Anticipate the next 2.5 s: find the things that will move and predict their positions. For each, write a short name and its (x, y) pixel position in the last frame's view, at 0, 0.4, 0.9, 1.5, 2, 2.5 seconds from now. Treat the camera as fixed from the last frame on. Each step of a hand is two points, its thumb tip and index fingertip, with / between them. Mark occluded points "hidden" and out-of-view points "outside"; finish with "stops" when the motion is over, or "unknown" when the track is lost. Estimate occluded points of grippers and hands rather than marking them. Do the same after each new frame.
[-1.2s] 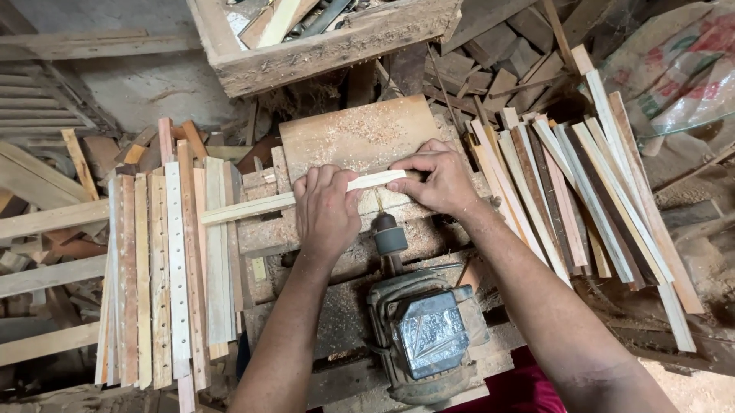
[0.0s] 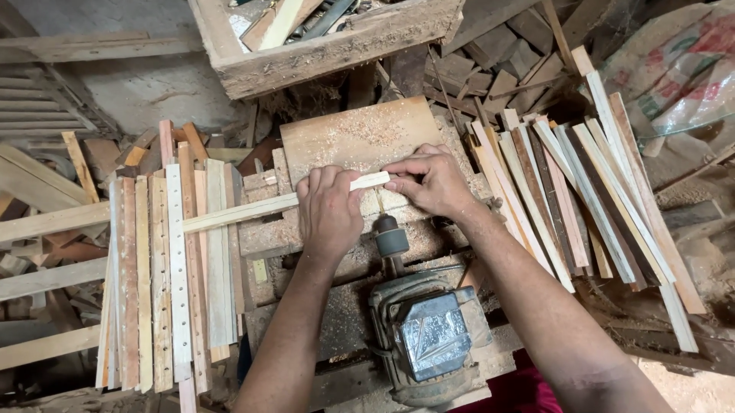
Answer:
pale wooden strip with drilled holes: (286, 202) (286, 205) (297, 191) (405, 168) (438, 163) (441, 166)
right hand: (387, 186)/(387, 171) (388, 189)/(388, 174) (399, 178)/(398, 165) (404, 179)/(414, 137) (393, 185)/(404, 165) (388, 190)/(402, 169)

